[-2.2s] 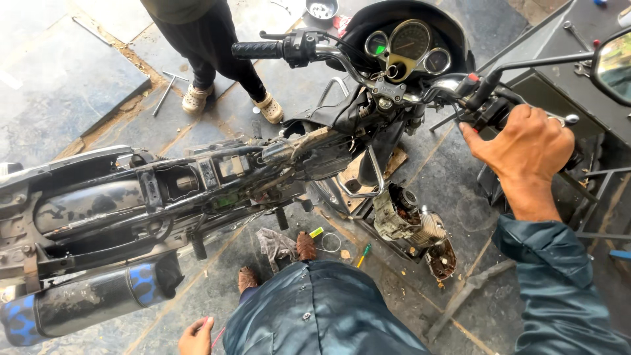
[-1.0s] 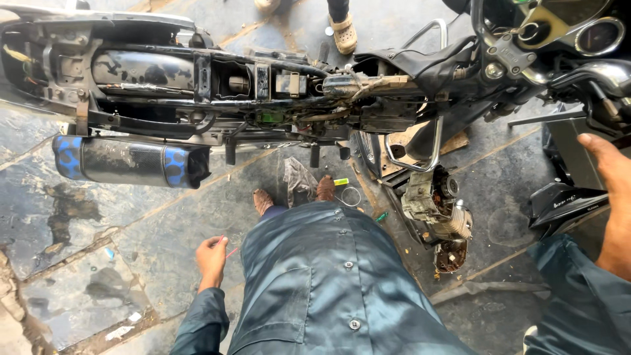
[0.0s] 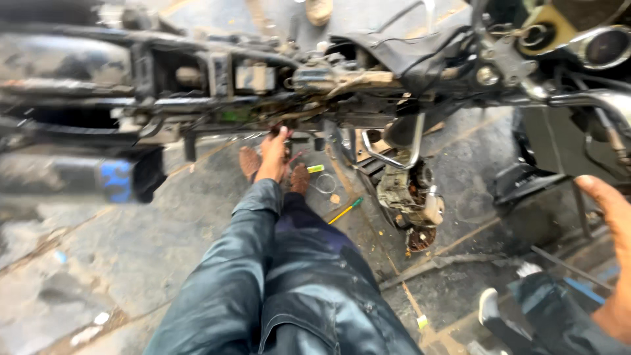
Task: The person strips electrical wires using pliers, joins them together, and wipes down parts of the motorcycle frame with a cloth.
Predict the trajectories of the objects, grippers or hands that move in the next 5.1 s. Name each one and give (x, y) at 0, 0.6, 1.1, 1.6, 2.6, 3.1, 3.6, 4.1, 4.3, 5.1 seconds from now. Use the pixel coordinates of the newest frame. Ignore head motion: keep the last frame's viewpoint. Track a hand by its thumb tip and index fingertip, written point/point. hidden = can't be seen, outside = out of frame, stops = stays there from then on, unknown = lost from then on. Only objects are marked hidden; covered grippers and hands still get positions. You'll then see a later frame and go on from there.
short red wire: (294, 159) hidden hidden hidden hidden hidden (263, 170) (262, 172) (294, 147) hidden
left hand: (284, 128)/(284, 132) (284, 138)/(282, 132) (289, 135)/(283, 135) (287, 138)/(284, 141) (285, 139)/(280, 136) (285, 135)/(281, 137) (286, 131)/(279, 138) (286, 133)/(278, 139) (287, 130)/(275, 137) (536, 105)/(530, 105)
right hand: (588, 192)/(620, 181) (598, 207)/outside (603, 207)/outside (596, 195)/outside (595, 204)/outside (597, 222)/(628, 238) unknown

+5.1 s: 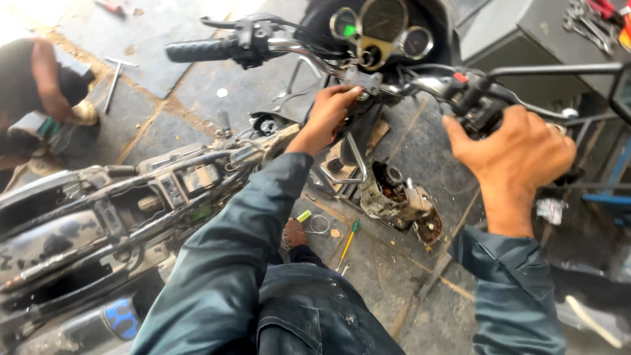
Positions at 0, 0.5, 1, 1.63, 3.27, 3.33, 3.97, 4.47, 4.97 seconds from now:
left hand: (357, 94)/(359, 94) (345, 162)/(339, 151) (370, 58)/(384, 43) (379, 68)/(381, 55) (372, 59)/(379, 44) (366, 61)/(373, 46) (373, 54)/(378, 41) (386, 55)/(375, 45) (378, 68)/(376, 54)
right hand: (462, 127)/(499, 133) (472, 124)/(519, 140) (465, 128)/(515, 145) (462, 125)/(512, 146) (435, 103)/(481, 96) (444, 107)/(492, 101) (454, 107)/(505, 121) (455, 110)/(508, 125) (449, 132)/(507, 123)

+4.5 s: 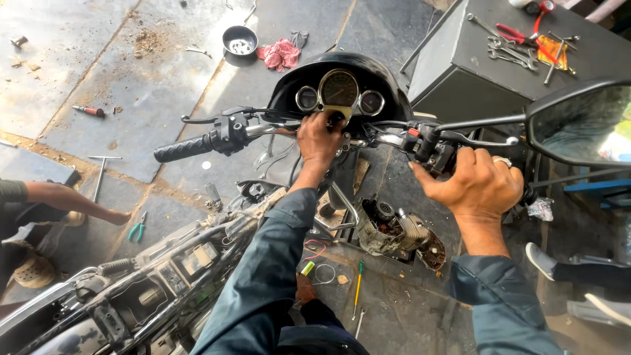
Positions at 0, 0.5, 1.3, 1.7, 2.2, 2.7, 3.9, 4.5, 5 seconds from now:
ignition key with key ring: (334, 120) (336, 122) (338, 125) (338, 125) (338, 125) (338, 125) (338, 125) (338, 125) (315, 113)
left hand: (344, 120)/(333, 113) (341, 130)/(336, 119) (308, 301)/(311, 289) (292, 308)/(295, 293) (264, 330)/(263, 317) (243, 341)/(236, 334) (246, 340)/(239, 333) (234, 338)/(225, 332) outside
right hand: (415, 164)/(463, 171) (415, 183)/(462, 170) (418, 182)/(459, 161) (422, 181)/(466, 166) (424, 174)/(466, 162) (425, 173)/(471, 167) (431, 170)/(470, 157) (417, 175)/(457, 156) (312, 122)/(324, 115)

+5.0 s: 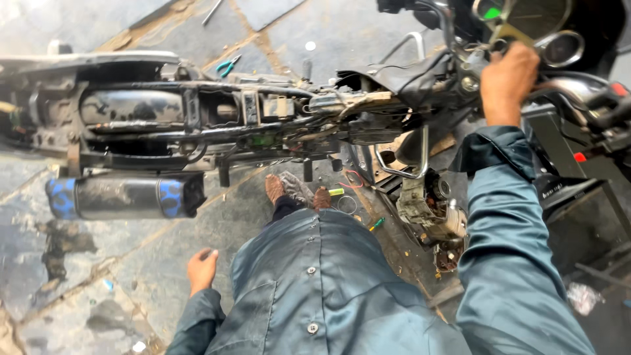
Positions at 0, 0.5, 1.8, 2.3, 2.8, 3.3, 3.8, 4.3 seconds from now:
ignition key with key ring: (499, 47) hidden hidden hidden hidden hidden (497, 90) (497, 90)
dirty grey cloth: (297, 187) (297, 187) (331, 202) (318, 209) (376, 118) (373, 119) (376, 120) (358, 155)
black leather zip pouch: (409, 79) (409, 79) (409, 79) (409, 79) (409, 79) (409, 79) (414, 101) (409, 80)
left hand: (217, 248)/(209, 244) (235, 291)/(229, 291) (270, 214)/(277, 206) (271, 219)/(283, 206) (238, 205)/(246, 196) (345, 90)/(343, 84) (382, 79)/(370, 91) (366, 78)/(361, 79)
right hand: (489, 54)/(507, 55) (508, 52)/(510, 44) (308, 203)/(311, 201) (331, 212)/(335, 210) (386, 126)/(392, 122) (392, 120)/(395, 121) (398, 119)/(401, 123) (374, 149)/(378, 151)

